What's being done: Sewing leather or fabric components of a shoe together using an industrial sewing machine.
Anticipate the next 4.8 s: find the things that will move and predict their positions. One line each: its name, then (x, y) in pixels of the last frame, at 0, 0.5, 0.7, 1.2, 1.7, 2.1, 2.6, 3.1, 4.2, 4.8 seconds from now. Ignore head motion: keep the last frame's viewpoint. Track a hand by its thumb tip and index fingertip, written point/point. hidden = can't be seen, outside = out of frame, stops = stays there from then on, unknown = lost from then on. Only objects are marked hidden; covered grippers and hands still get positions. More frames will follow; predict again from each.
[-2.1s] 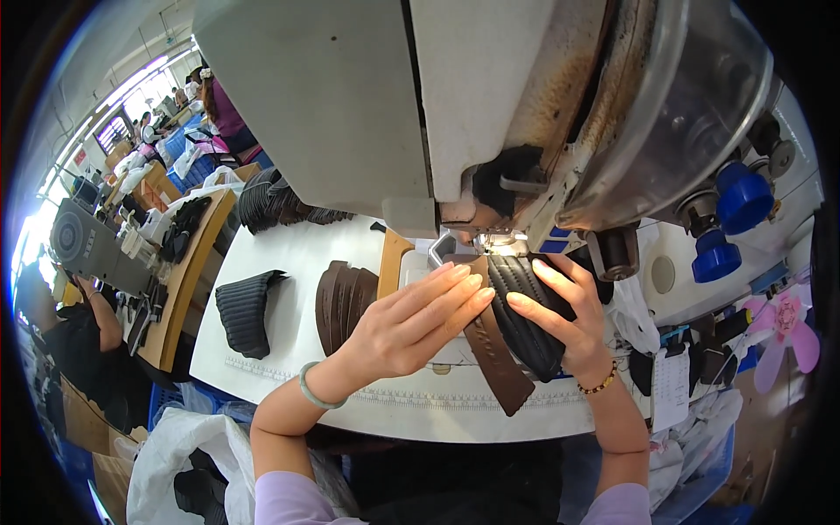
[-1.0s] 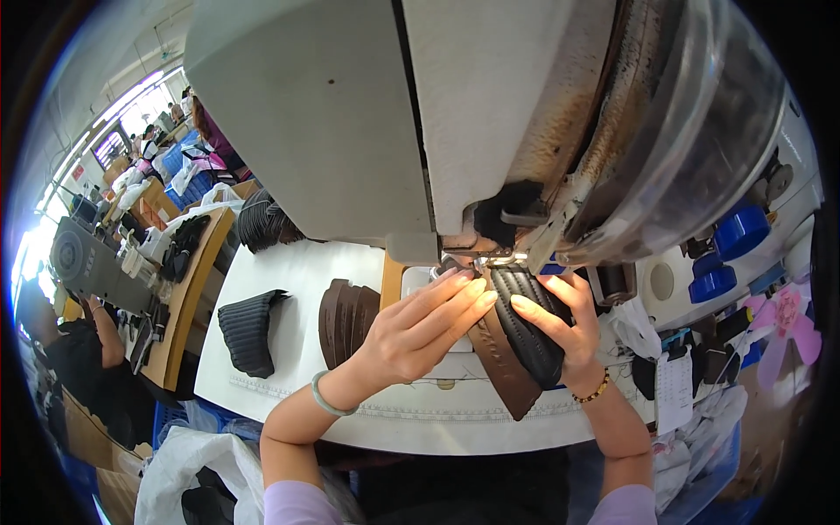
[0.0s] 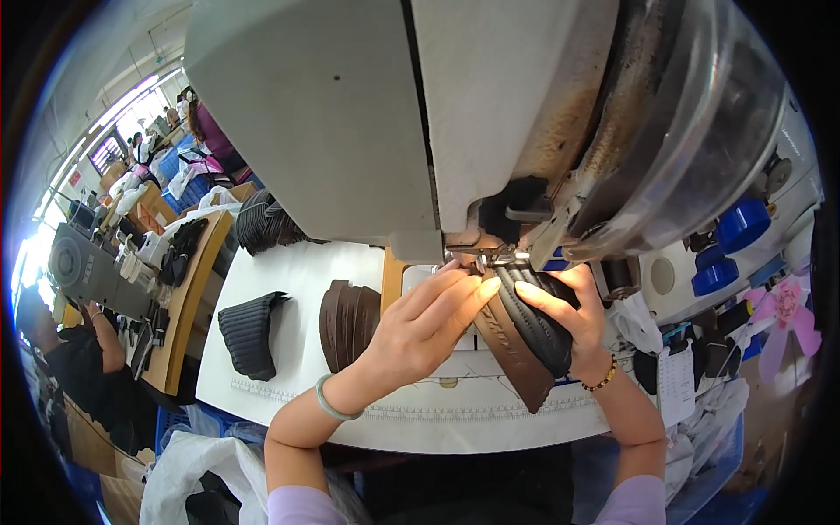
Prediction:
brown curved leather strip: (509, 349) (512, 353) (483, 319) (512, 355) (508, 347) (498, 347) (508, 354) (493, 332) (478, 284) (488, 311)
black ribbed shoe panel: (538, 322) (523, 301) (522, 310) (523, 295) (510, 290) (515, 298) (515, 300) (510, 293) stops
left hand: (460, 312)/(488, 286) (452, 316)/(478, 286) (445, 305)/(465, 277) (465, 331)/(491, 306) (467, 325)/(493, 303) (456, 338)/(488, 312) (473, 347)/(493, 323) (457, 326)/(484, 297) (463, 325)/(480, 295) (460, 321)/(487, 297)
right hand: (517, 322)/(519, 295) (521, 332)/(516, 329) (517, 335)/(518, 326) (520, 341)/(519, 327) (513, 330)/(511, 307) (513, 331)/(511, 317) (519, 338)/(516, 323) (512, 321)/(499, 306) (512, 318)/(506, 306) (514, 311)/(508, 295)

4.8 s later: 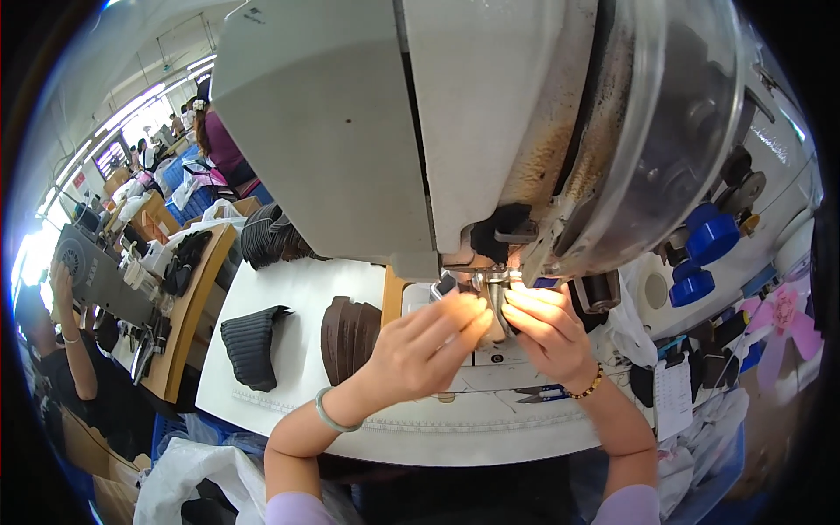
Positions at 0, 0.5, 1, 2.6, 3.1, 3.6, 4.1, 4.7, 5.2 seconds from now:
brown curved leather strip: (483, 328) (479, 299) (475, 297) (478, 289) hidden hidden hidden (540, 349) (490, 360)
black ribbed shoe panel: (503, 308) (501, 304) (502, 303) (521, 297) (547, 289) (553, 292) (565, 275) (544, 403) (504, 409)
left hand: (456, 337)/(483, 314) (460, 333)/(479, 316) (472, 328)/(479, 316) (468, 319)/(475, 308) (466, 306)/(471, 296) (461, 306)/(468, 296) (454, 304)/(460, 292) (473, 407)/(476, 374) (476, 401)/(473, 383)
right hand: (510, 328)/(502, 313) (502, 324)/(501, 311) (501, 321)/(500, 311) (516, 313)/(532, 291) (520, 297)/(538, 264) (523, 294)/(537, 262) (548, 264)/(557, 240) (552, 410)/(560, 374) (514, 408)/(515, 380)

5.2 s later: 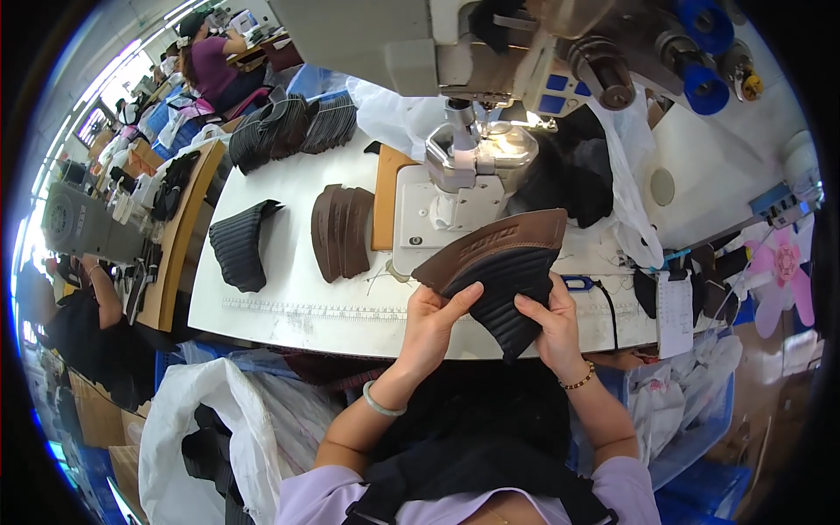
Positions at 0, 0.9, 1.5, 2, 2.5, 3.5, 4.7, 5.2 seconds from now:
black ribbed shoe panel: (507, 291) (232, 226) (242, 222) stops
brown curved leather strip: hidden hidden (350, 225) (351, 226) (493, 251) (444, 203) (498, 240) (510, 237)
black ribbed shoe panel: hidden (586, 176) (585, 172) (608, 208) (519, 299) (561, 215) (531, 211) (537, 206)
left hand: (475, 284)/(473, 266) (227, 239)/(198, 234) (348, 222)/(332, 209) (357, 217)/(341, 208) (470, 274)/(482, 270) (434, 221)/(438, 154) (463, 221)/(494, 195) (457, 207)/(495, 176)
right hand: (517, 298)/(517, 268) (587, 193)/(586, 162) (597, 156)/(601, 138) (642, 232)/(643, 220) (559, 256)/(532, 260) (554, 211)/(556, 181) (525, 216)/(513, 198) (520, 207)/(514, 184)

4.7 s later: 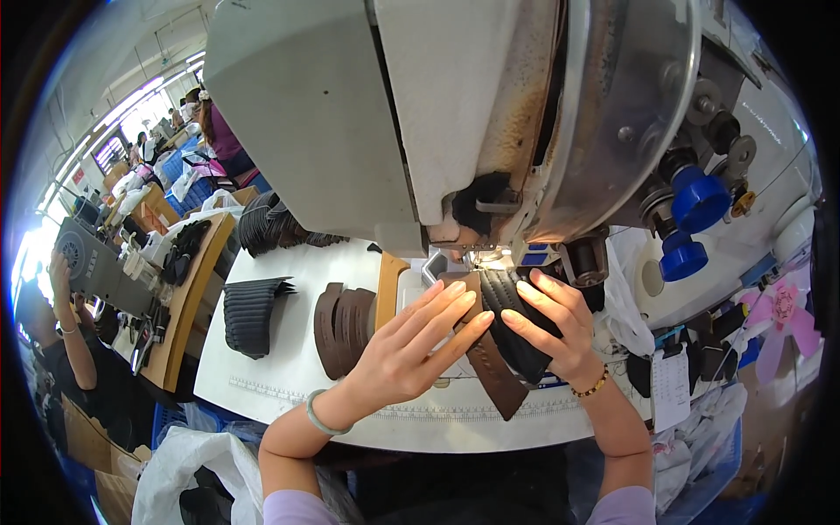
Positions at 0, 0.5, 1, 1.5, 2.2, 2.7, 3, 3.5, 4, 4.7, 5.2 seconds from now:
brown curved leather strip: (488, 354) (499, 352) (500, 350) (502, 348) (494, 349) (498, 347) (498, 349) (496, 342) (484, 337) (488, 337) (481, 322)
black ribbed shoe panel: (520, 323) (525, 318) (523, 318) (525, 314) (509, 305) (509, 306) (509, 303) (504, 294) stops
left hand: (456, 337)/(485, 315) (451, 323)/(485, 298) (452, 318)/(483, 294) (458, 318)/(481, 290) (455, 338)/(474, 315) (451, 341)/(476, 315) (454, 347)/(476, 321) (449, 334)/(479, 302) (446, 322)/(477, 297) (450, 340)/(478, 315) (451, 325)/(474, 293)

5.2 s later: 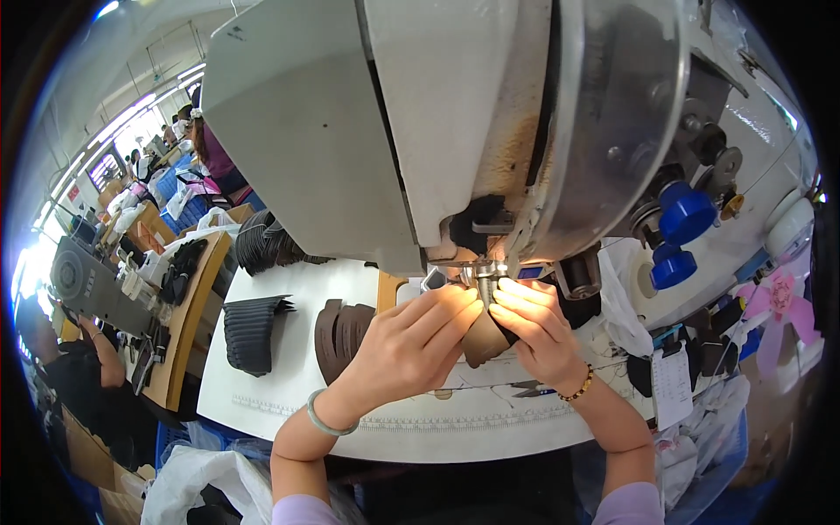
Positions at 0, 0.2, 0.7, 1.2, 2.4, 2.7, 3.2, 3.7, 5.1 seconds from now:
brown curved leather strip: (480, 335) (484, 338) (479, 327) (470, 297) (470, 296) (470, 297) (467, 294) (468, 290) hidden
black ribbed shoe panel: (496, 304) (496, 302) (494, 300) (497, 302) (515, 303) (515, 305) (516, 305) (517, 301) (530, 288)
left hand: (451, 339)/(472, 306) (450, 343)/(472, 312) (452, 337)/(472, 303) (461, 331)/(473, 312) (470, 335)/(477, 330) (468, 335)/(477, 329) (470, 337)/(479, 331) (467, 332)/(478, 323) (463, 306)/(460, 299)
right hand: (501, 328)/(492, 314) (502, 328)/(495, 315) (508, 315)/(496, 307) (495, 325)/(490, 315) (503, 343)/(518, 277) (506, 335)/(519, 281) (503, 335)/(516, 289) (503, 337)/(528, 299) (506, 294)/(525, 259)

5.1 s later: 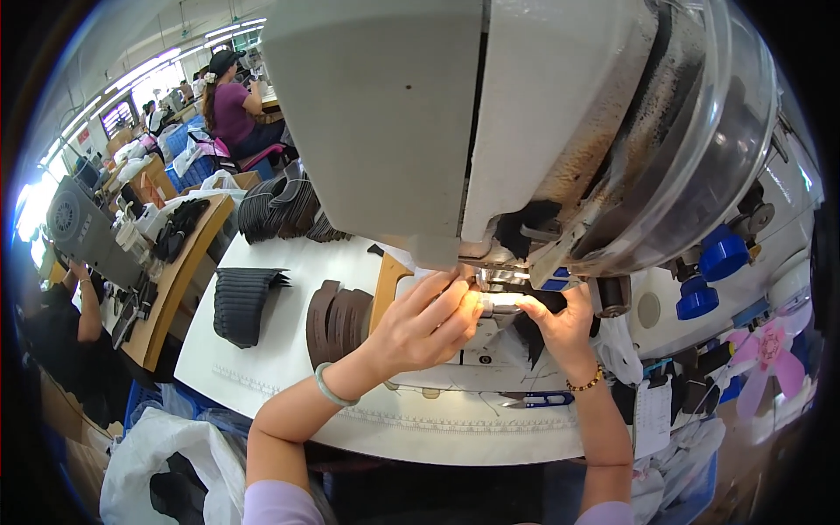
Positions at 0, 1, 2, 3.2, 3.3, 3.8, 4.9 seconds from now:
black ribbed shoe panel: (541, 299) (550, 301) (226, 289) (253, 300) stops
brown curved leather strip: hidden hidden hidden (349, 325) (357, 355) (442, 343) (465, 372)
black ribbed shoe panel: hidden hidden (578, 308) (558, 353) (528, 437) (493, 367) (518, 344)
left hand: (468, 307)/(467, 300) (466, 302)/(472, 292) (206, 312)/(206, 300) (354, 311)/(341, 313) (358, 325)/(367, 327) (440, 348)/(468, 343) (430, 339)/(462, 324)
right hand: (511, 302)/(534, 271) (529, 298)/(547, 277) (494, 400)/(488, 383) (616, 367)/(610, 355) (579, 431)/(569, 427) (523, 398)/(490, 368) (519, 351)/(509, 331)

